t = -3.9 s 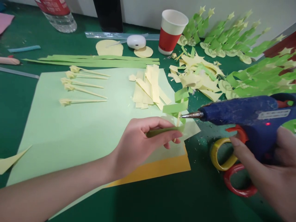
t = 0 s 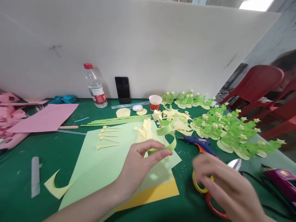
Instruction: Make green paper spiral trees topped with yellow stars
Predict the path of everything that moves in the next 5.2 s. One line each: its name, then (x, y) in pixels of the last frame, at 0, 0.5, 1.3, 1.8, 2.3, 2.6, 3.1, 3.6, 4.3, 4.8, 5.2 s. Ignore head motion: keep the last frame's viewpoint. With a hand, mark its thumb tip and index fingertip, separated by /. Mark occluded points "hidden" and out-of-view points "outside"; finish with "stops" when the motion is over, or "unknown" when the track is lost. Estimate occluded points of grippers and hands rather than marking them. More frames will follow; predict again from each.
green paper spiral on a star-topped stick: (166, 132) (176, 128) (179, 133) (177, 136) (176, 136) (173, 135) (172, 133) (171, 128) (174, 125) (174, 125) (177, 122)
left hand: (170, 150)/(169, 157) (180, 153)/(180, 159) (183, 160)/(167, 163) (180, 155)/(164, 157) (180, 149)/(155, 153) (178, 147)/(157, 148) (175, 145)/(157, 144) (158, 123)/(154, 114) (166, 132)/(179, 136) (172, 137)/(185, 147) (158, 125)/(165, 122)
right hand: (201, 178)/(192, 176) (176, 159)/(176, 166) (172, 159)/(173, 165) (169, 165)/(170, 171) (168, 165)/(169, 170) (167, 163)/(168, 169) (166, 160)/(168, 168) (171, 148)/(169, 154) (174, 146)/(170, 152) (175, 143)/(171, 152) (177, 142)/(174, 148)

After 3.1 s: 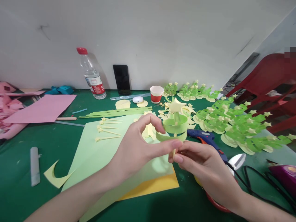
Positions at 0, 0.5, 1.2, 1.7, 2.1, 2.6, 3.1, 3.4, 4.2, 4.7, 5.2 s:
green paper spiral on a star-topped stick: (175, 126) (174, 120) (177, 116) (178, 117) (181, 113) (172, 123) (173, 125) (173, 125) (164, 134) (167, 125) (183, 109)
left hand: (178, 139)/(157, 137) (159, 113)/(155, 104) (168, 124)/(183, 128) (176, 130)/(189, 141) (159, 117)/(167, 113) (178, 133)/(163, 108) (179, 136)/(167, 113) (178, 135)/(167, 113) (163, 125)/(160, 128) (156, 116)/(156, 112) (143, 101)/(142, 99)
right hand: (167, 155)/(169, 164) (173, 142)/(171, 148) (176, 140)/(172, 147) (178, 137)/(173, 147) (181, 136)/(176, 142) (172, 144)/(170, 150) (168, 150)/(170, 158) (168, 150)/(168, 158) (162, 156)/(164, 163) (165, 145)/(166, 151) (181, 125)/(177, 132)

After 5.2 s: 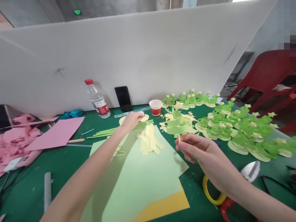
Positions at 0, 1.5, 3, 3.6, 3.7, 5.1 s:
blue hot glue gun: (212, 148) (212, 148) (212, 148) (212, 148) (212, 148) (205, 164)
green paper spiral on a star-topped stick: (177, 124) (192, 110) (168, 134) (161, 165) (162, 167) (166, 175)
left hand: (144, 115)/(143, 114) (148, 118)/(147, 116) (155, 164)/(161, 163) (160, 161)/(156, 161) (162, 165)/(157, 166) (172, 172)/(168, 174)
right hand: (176, 141)/(175, 147) (193, 127)/(191, 134) (167, 152)/(167, 157) (164, 187)/(164, 191) (164, 189)/(164, 193) (203, 189)/(210, 165)

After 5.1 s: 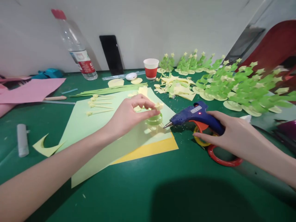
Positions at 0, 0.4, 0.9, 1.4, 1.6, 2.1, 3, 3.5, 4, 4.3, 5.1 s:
blue hot glue gun: (197, 115) (191, 119) (190, 120) (190, 121) (190, 121) (192, 120) (193, 118) (191, 117) (173, 112) (208, 98) (218, 105)
right hand: (192, 132)/(201, 118) (192, 133)/(198, 132) (195, 134)/(197, 133) (196, 133)/(194, 130) (195, 132)/(197, 131) (196, 133)/(197, 129) (200, 132)/(203, 118) (202, 132)/(199, 110) (199, 119)/(194, 118) (213, 123)/(228, 110) (209, 118)/(229, 119)

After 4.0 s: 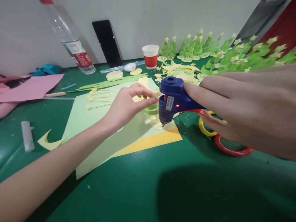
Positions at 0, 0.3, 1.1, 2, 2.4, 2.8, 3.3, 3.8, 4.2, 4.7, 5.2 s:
blue hot glue gun: (176, 100) (217, 81) (227, 90) (233, 101) stops
green paper spiral on a star-topped stick: (152, 108) (153, 107) (161, 108) (159, 109) (158, 109) (158, 109) (158, 109) (159, 109) (159, 109) (159, 110) (161, 110)
left hand: (159, 99)/(156, 103) (159, 98)/(156, 103) (165, 102)/(158, 106) (166, 103)/(159, 107) (166, 102)/(160, 106) (165, 102)/(160, 109) (164, 103)/(161, 106) (165, 103)/(161, 105) (165, 103)/(161, 105) (164, 104)/(161, 109) (161, 104)/(161, 108)
right hand: (206, 105)/(200, 106) (223, 109)/(240, 95) (216, 107)/(238, 106) (190, 138)/(176, 131) (175, 138)/(165, 132) (174, 138)/(165, 133) (174, 137)/(164, 133) (174, 138)/(164, 133) (178, 112)/(173, 113) (166, 104)/(164, 107) (163, 105)/(163, 107)

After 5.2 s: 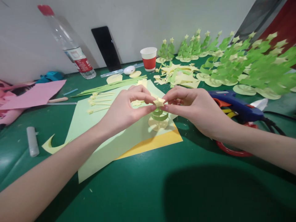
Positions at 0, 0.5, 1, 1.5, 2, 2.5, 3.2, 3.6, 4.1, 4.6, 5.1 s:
large light green paper sheet: (117, 121) (117, 121) (111, 122) stops
left hand: (159, 106)/(159, 110) (159, 104)/(159, 102) (148, 145)/(157, 137) (148, 145)/(156, 136) (148, 145)/(156, 135) (148, 145)/(157, 135) (149, 145)/(157, 136) (150, 145)/(157, 135) (150, 146)/(157, 133) (148, 143)/(149, 139) (145, 138)/(146, 121)
right hand: (161, 107)/(161, 109) (160, 106)/(163, 109) (162, 105)/(166, 109) (163, 104)/(168, 107) (164, 105)/(165, 107) (162, 108)/(165, 110) (163, 107)/(166, 110) (164, 104)/(167, 109) (165, 107)/(164, 111) (164, 107)/(163, 111) (162, 108)/(162, 110)

